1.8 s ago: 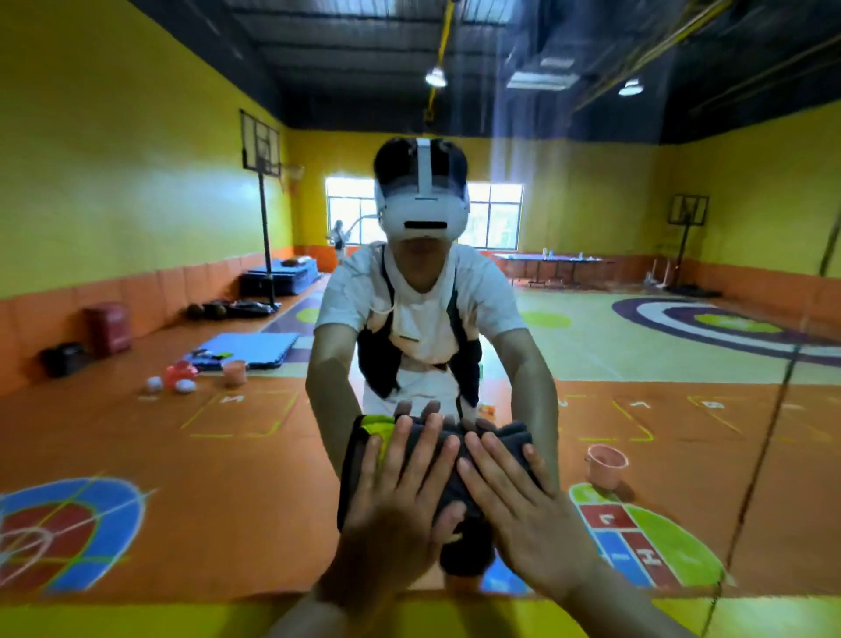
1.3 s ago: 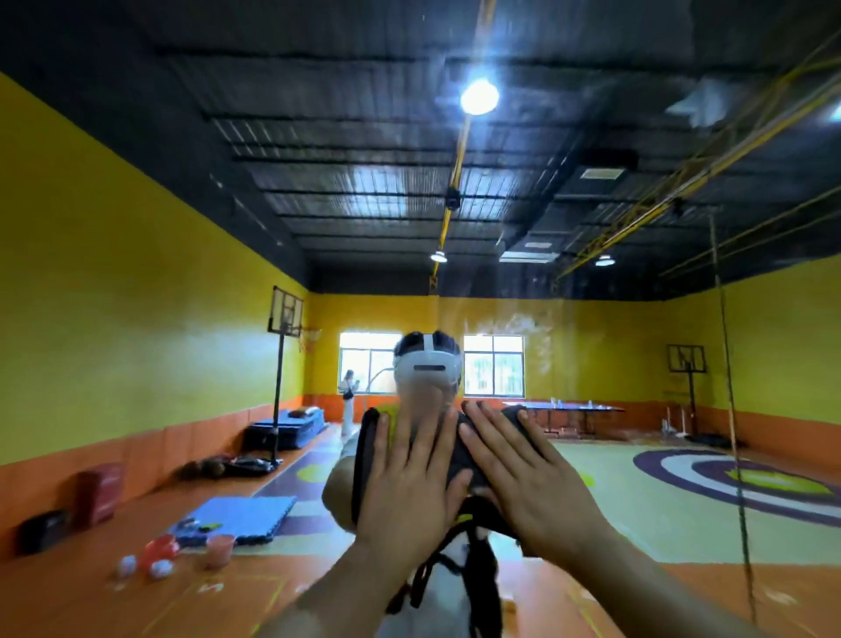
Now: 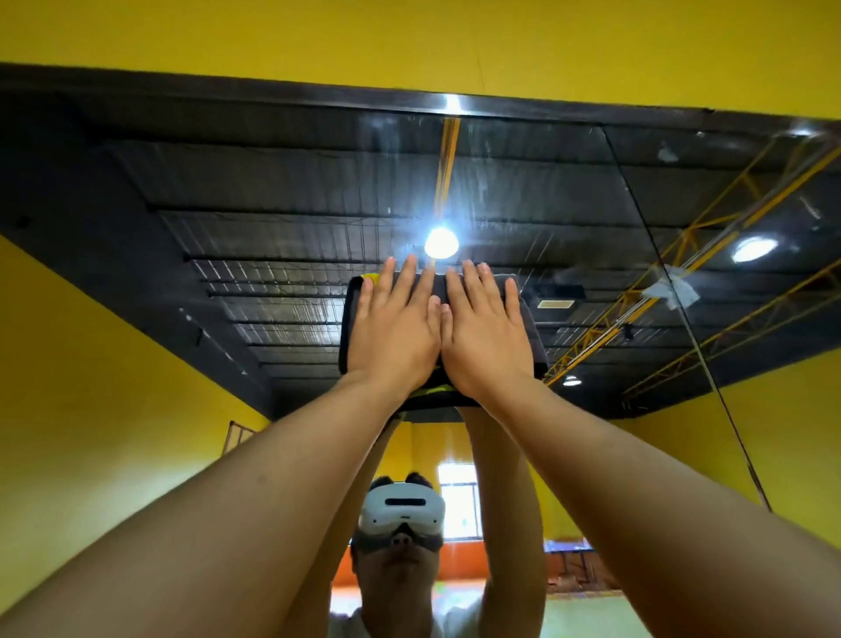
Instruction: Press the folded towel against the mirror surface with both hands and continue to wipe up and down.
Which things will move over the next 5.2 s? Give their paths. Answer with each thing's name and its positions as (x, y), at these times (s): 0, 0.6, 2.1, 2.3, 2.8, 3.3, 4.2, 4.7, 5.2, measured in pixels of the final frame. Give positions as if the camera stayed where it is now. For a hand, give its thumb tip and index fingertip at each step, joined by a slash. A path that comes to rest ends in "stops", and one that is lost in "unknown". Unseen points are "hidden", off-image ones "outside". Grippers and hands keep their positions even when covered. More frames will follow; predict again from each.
folded dark gray and yellow towel: (443, 332) (528, 338) outside outside hidden hidden hidden outside (708, 615)
left hand: (433, 296)/(424, 260) (532, 314)/(521, 277) outside outside unknown
right hand: (445, 303)/(454, 265) (546, 319)/(546, 279) outside outside unknown

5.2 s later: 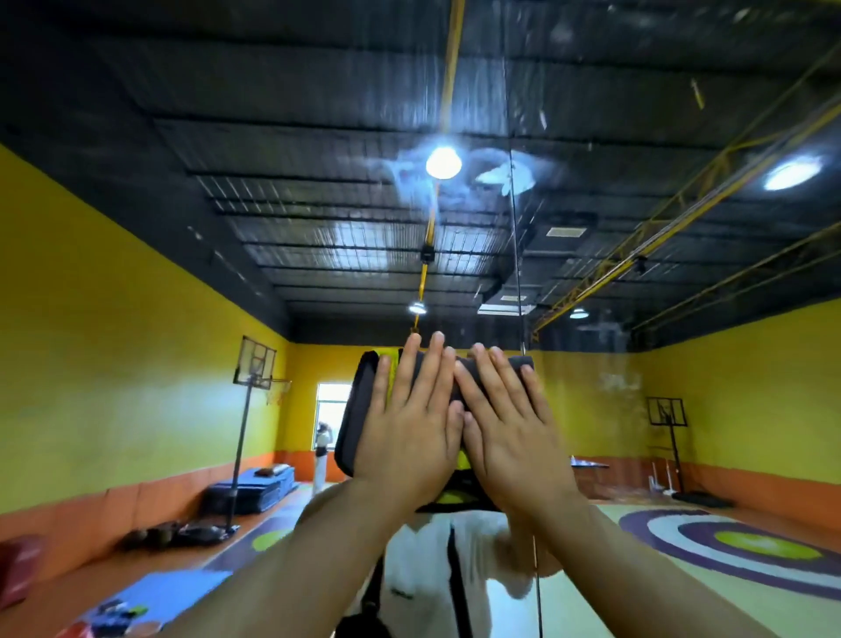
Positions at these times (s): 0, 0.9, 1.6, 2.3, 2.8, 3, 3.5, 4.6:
folded dark gray and yellow towel: (440, 425) (445, 229) (531, 230) (582, 264) (594, 359) (602, 403) (627, 537) outside
left hand: (454, 402)/(443, 354) (439, 192)/(433, 159) (537, 200)/(522, 161) (593, 242)/(574, 203) (599, 343)/(580, 298) (598, 392)/(586, 340) (624, 532)/(601, 467) outside
right hand: (468, 411)/(464, 363) (455, 193)/(469, 160) (552, 200)/(548, 166) (610, 241)/(605, 204) (619, 344)/(616, 299) (625, 389)/(624, 340) (643, 525)/(643, 467) outside

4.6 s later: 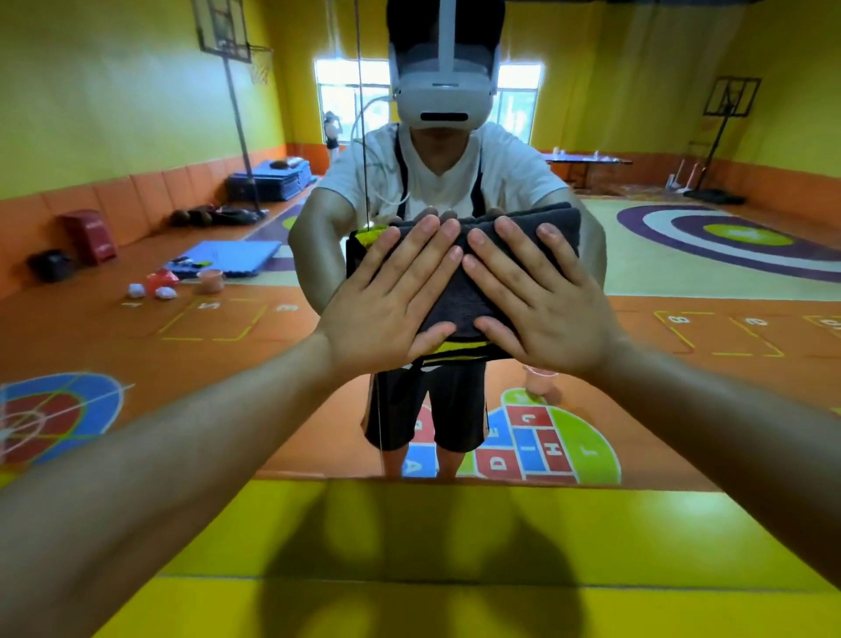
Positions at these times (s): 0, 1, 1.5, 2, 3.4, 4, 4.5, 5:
folded dark gray and yellow towel: (463, 283) (437, 556) (484, 562) (543, 405) outside outside outside outside
left hand: (451, 304)/(444, 232) (425, 574)/(429, 545) (477, 578)/(483, 549) (534, 423)/(543, 364) unknown
right hand: (482, 302)/(477, 240) (456, 565)/(441, 548) (510, 565)/(491, 554) (568, 412)/(555, 379) unknown

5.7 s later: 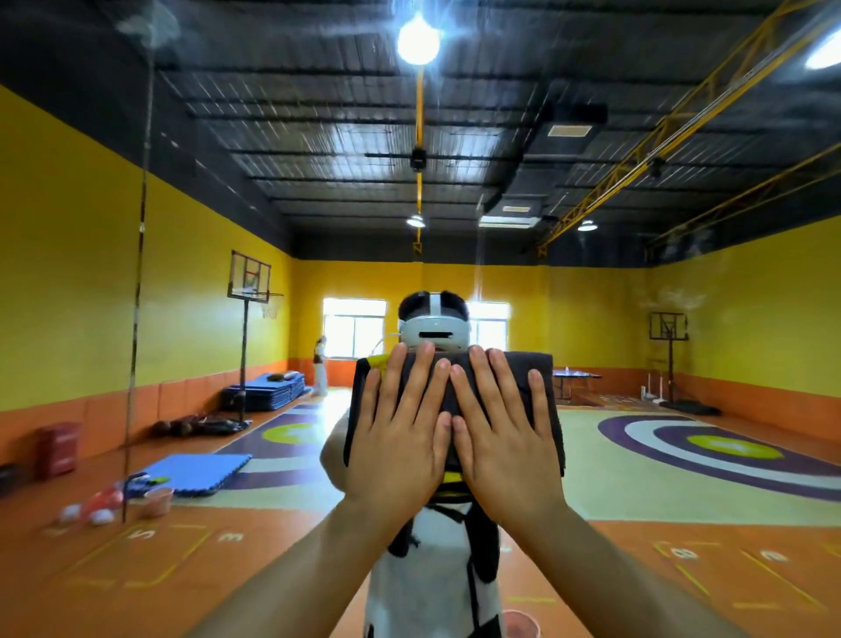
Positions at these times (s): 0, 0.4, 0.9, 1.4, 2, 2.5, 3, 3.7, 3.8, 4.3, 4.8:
folded dark gray and yellow towel: (453, 424) (450, 558) outside outside outside outside (623, 556) (635, 210) (642, 178) (635, 119) (698, 115)
left hand: (439, 409)/(436, 356) (437, 552)/(432, 494) outside outside outside outside (622, 548)/(602, 480) (641, 192)/(625, 139) (649, 157)/(634, 103) (638, 60)/(629, 19) (722, 72)/(717, 22)
right hand: (463, 412)/(465, 361) (456, 554)/(455, 499) outside outside outside outside (647, 556)/(636, 495) (661, 193)/(647, 154) (674, 154)/(654, 113) (670, 65)/(670, 24) (737, 78)/(741, 32)

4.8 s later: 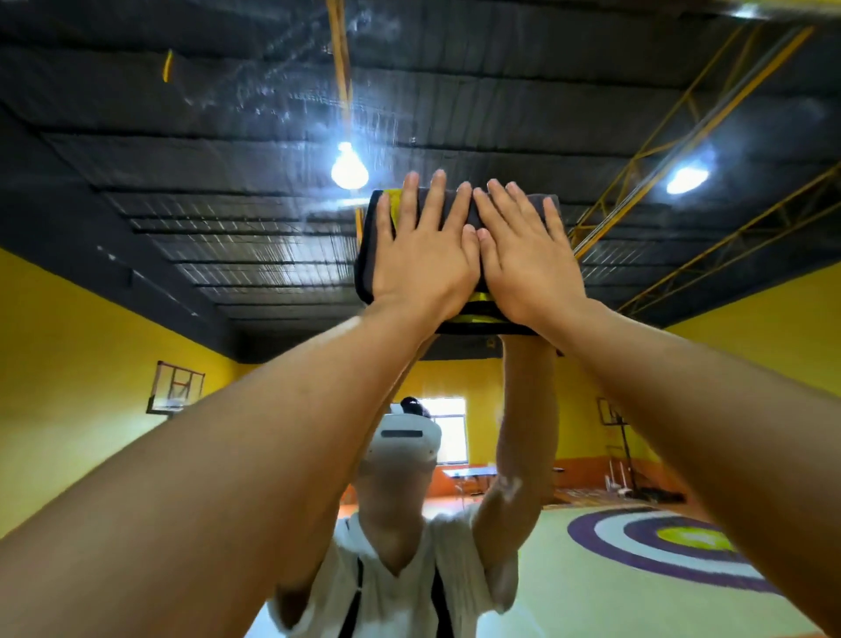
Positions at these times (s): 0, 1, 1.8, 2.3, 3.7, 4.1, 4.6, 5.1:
folded dark gray and yellow towel: (463, 260) (544, 398) (587, 629) outside outside hidden outside outside
left hand: (466, 224)/(458, 179) (531, 376)/(519, 321) (563, 610)/(551, 527) outside unknown
right hand: (484, 229)/(483, 187) (557, 378)/(552, 322) (600, 615)/(596, 530) outside unknown

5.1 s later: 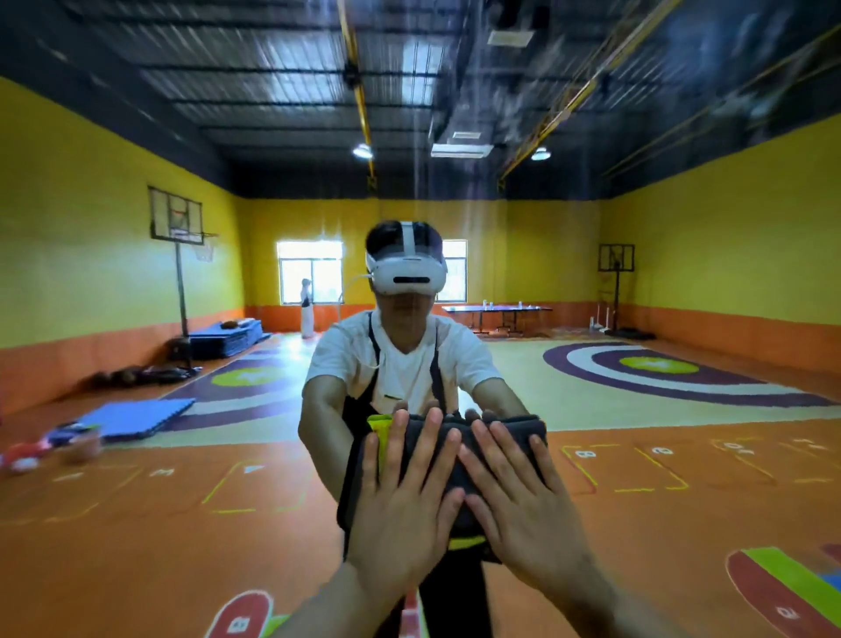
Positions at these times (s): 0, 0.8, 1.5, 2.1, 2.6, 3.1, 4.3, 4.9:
folded dark gray and yellow towel: (444, 484) (462, 82) outside outside (574, 10) (575, 130) (575, 480) outside
left hand: (453, 482)/(447, 424) (470, 42)/outside outside outside outside (580, 111)/(573, 52) (574, 484)/(567, 432) outside
right hand: (476, 487)/(469, 434) (492, 56)/(487, 5) outside outside outside (604, 116)/(604, 56) (587, 488)/(583, 437) outside

